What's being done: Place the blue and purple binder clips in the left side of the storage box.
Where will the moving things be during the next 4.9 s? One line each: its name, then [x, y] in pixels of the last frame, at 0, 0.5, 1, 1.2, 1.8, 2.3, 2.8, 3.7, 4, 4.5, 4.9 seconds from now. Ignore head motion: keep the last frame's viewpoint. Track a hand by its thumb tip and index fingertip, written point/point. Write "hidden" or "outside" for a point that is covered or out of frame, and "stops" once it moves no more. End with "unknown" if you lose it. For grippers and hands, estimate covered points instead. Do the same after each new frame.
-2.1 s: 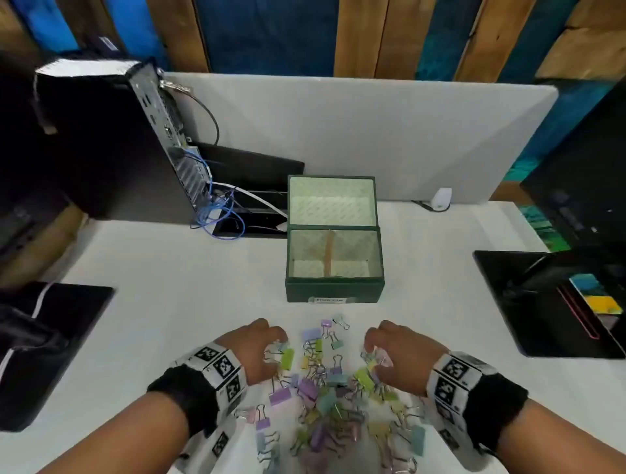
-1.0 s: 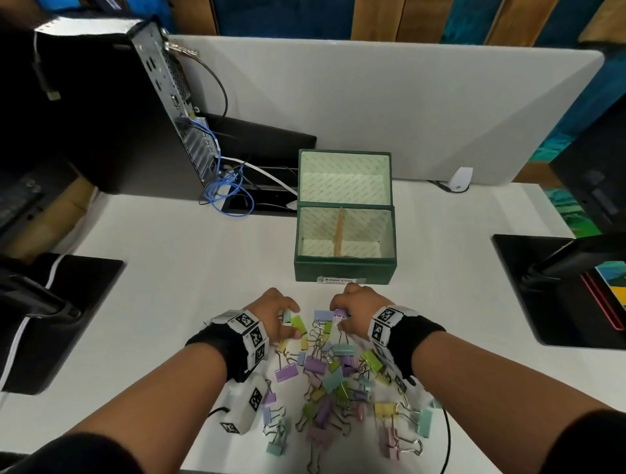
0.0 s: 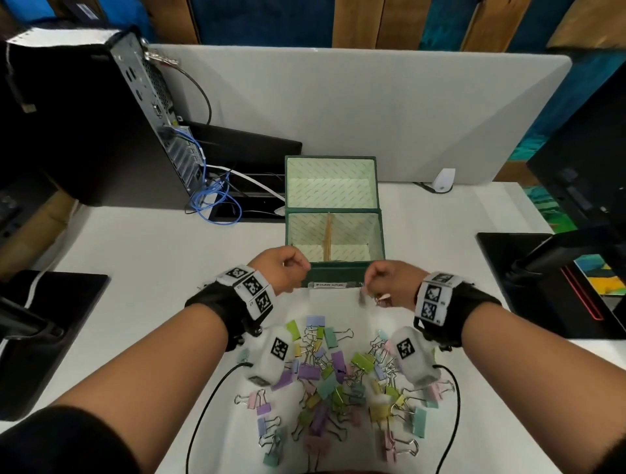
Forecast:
blue binder clip: [315, 321] hidden hidden hidden hidden hidden hidden [297, 326] [291, 318] [290, 240] hidden
teal binder clip: [331, 337] [331, 337] [331, 337] [331, 337] [331, 337] [331, 337] [364, 320] hidden hidden hidden hidden
purple binder clip: [338, 362] [338, 362] [338, 362] [338, 362] [338, 362] [338, 362] [338, 362] [338, 362] [336, 359] [350, 343] [357, 322]
left hand: [302, 268]/[309, 269] [353, 240]/[358, 227] [327, 340]/[340, 305] [322, 329]/[334, 311] [320, 328]/[327, 306] [315, 313]/[321, 312] [340, 244]/[342, 235] [296, 334]/[305, 322] [291, 321]/[299, 316] [300, 244]/[299, 234] [293, 280]/[299, 265]
right hand: [364, 291]/[366, 285] [367, 250]/[360, 235] [350, 334]/[338, 302] [353, 330]/[341, 309] [353, 256]/[350, 244] [352, 350]/[323, 331] [359, 334]/[346, 320] [348, 332]/[334, 324] [342, 370]/[320, 354] [351, 357]/[337, 331] [354, 331]/[344, 328]

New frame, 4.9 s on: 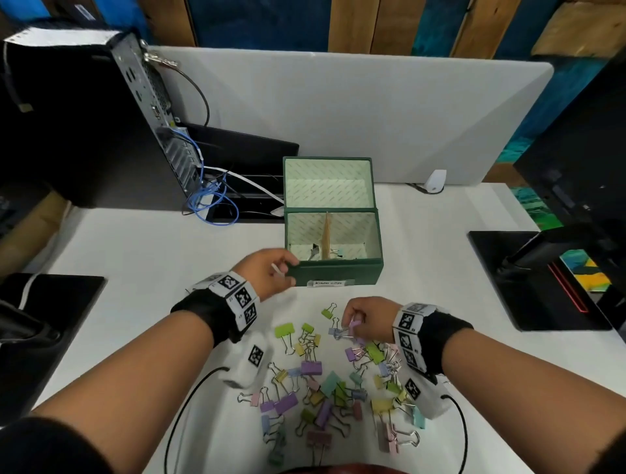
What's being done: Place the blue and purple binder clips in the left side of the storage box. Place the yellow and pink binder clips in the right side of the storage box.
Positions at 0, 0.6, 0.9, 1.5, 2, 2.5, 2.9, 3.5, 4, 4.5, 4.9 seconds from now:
green binder clip: [284, 330] [279, 324] [281, 254] [296, 260] hidden hidden hidden hidden hidden hidden hidden
purple binder clip: [355, 321] [295, 252] stops
purple binder clip: [311, 367] [311, 367] [311, 367] [311, 367] [311, 367] [311, 367] [311, 367] [311, 367] [311, 367] [310, 375] [333, 339]
left hand: [292, 280]/[298, 265] [274, 339]/[289, 319] [284, 265]/[292, 243] [296, 345]/[320, 322] [305, 350]/[319, 337] [306, 332]/[312, 323] [312, 289]/[314, 286] [327, 249]/[338, 238] [267, 354]/[283, 328] [253, 381]/[276, 358] [266, 379]/[286, 345]
right hand: [353, 329]/[343, 326] [334, 258]/[317, 239] [350, 323]/[333, 317] [340, 344]/[316, 328] [350, 339]/[336, 325] [365, 340]/[354, 329] [368, 329]/[359, 319] [367, 306]/[365, 302] [347, 249]/[339, 238] [324, 379]/[291, 368] [334, 351]/[320, 333]

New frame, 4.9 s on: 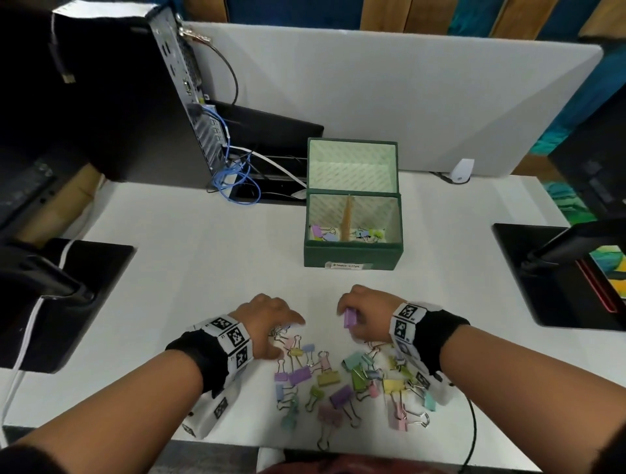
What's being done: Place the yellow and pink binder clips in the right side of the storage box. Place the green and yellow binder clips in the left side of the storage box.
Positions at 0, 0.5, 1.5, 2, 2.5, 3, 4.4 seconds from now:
purple binder clip: [350, 318] [358, 237] [337, 229] [328, 225] stops
purple binder clip: [300, 375] [300, 375] [300, 375] [300, 375] [300, 375] [317, 351] hidden
left hand: [284, 350]/[304, 320] [284, 332]/[291, 325] [367, 197]/[380, 198] [312, 328]/[327, 313] [299, 359]/[326, 348] [309, 337]/[313, 334] [373, 244]/[378, 233]
right hand: [350, 328]/[337, 311] [347, 245]/[349, 231] [371, 333]/[350, 318] [364, 335]/[343, 324] [368, 328]/[360, 326] [375, 293]/[378, 289] [402, 349]/[384, 324]

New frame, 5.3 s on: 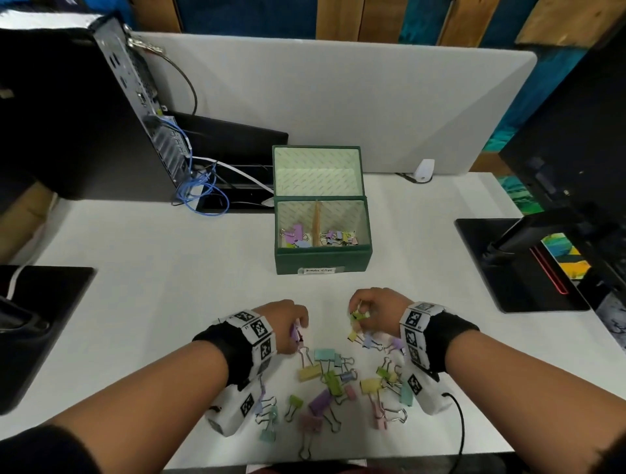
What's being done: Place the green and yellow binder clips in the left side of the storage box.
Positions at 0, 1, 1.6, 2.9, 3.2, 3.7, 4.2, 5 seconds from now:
teal binder clip: [406, 394] [406, 394] [406, 394] [405, 394] [391, 375] [381, 357] [373, 355] [373, 333]
yellow binder clip: [370, 385] [370, 385] [370, 385] [370, 385] [370, 385] [371, 382] [365, 362] [359, 342]
teal binder clip: [324, 355] [324, 355] [330, 348] [291, 238] [291, 238] [291, 238] [291, 238] hidden
yellow binder clip: [310, 372] [310, 372] [310, 372] hidden hidden hidden [300, 313] [285, 232]
green binder clip: [334, 383] [334, 383] [334, 383] [334, 386] [327, 372] [319, 325] hidden hidden
light pink binder clip: hidden [383, 321] [378, 286] [286, 233] stops
left hand: [297, 343]/[305, 324] [321, 265]/[331, 238] [314, 356]/[340, 346] [315, 401]/[353, 388] [322, 377]/[339, 370] [320, 336]/[329, 323] [307, 302]/[313, 290] [284, 215]/[282, 194]
right hand: [354, 327]/[350, 315] [389, 336]/[371, 309] [375, 301]/[370, 281] [404, 412]/[367, 374] [386, 384]/[364, 368] [381, 366]/[351, 354] [373, 365]/[359, 358] [367, 344]/[355, 334]

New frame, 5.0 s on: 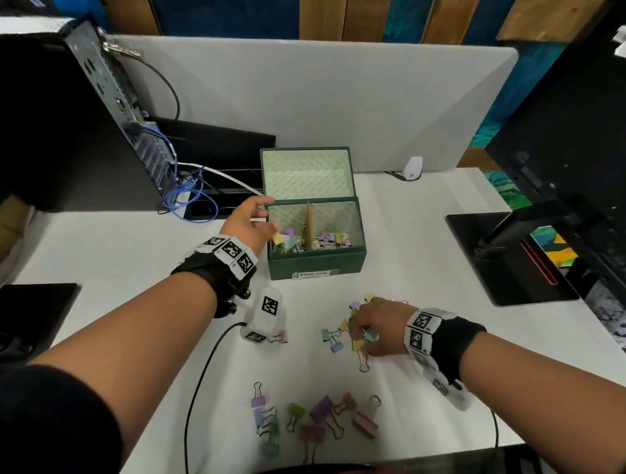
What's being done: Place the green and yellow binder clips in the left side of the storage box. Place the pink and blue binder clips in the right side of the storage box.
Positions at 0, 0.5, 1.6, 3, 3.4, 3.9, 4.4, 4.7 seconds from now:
large pink binder clip: [312, 432] [312, 432] [305, 363] hidden [299, 247] stops
teal binder clip: [371, 334] [350, 340] [354, 237] hidden hidden hidden hidden hidden
left hand: [275, 220]/[273, 199] [299, 343]/[313, 329] [299, 373]/[315, 358] [302, 241]/[312, 225] [343, 331]/[356, 300] [344, 322]/[350, 310] [326, 312]/[336, 311] [323, 289]/[330, 286]
right hand: [366, 346]/[353, 336] [355, 344]/[334, 335] [341, 248]/[342, 234] [404, 317]/[396, 294] [374, 310]/[363, 283] [383, 316]/[367, 301] [391, 313]/[384, 305] [388, 300]/[382, 294]

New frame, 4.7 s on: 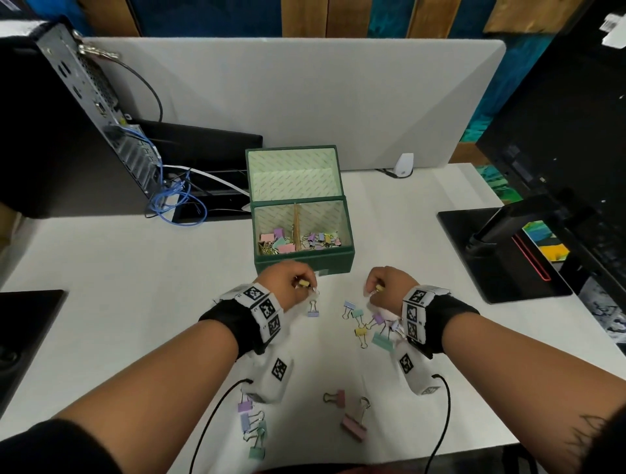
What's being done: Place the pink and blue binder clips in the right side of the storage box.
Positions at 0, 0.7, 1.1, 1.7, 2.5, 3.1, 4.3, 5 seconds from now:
left hand: [310, 290]/[317, 287] [327, 219]/[331, 211] [329, 278]/[334, 270] [362, 349]/[365, 301] [347, 330]/[346, 310] [333, 314]/[333, 308] [261, 382]/[265, 316] [276, 400]/[276, 312]
right hand: [377, 300]/[371, 294] [372, 249]/[354, 239] [410, 305]/[402, 290] [381, 323]/[370, 299] [388, 335]/[363, 321] [391, 319]/[377, 321] [317, 244]/[311, 229] [346, 389]/[323, 325]

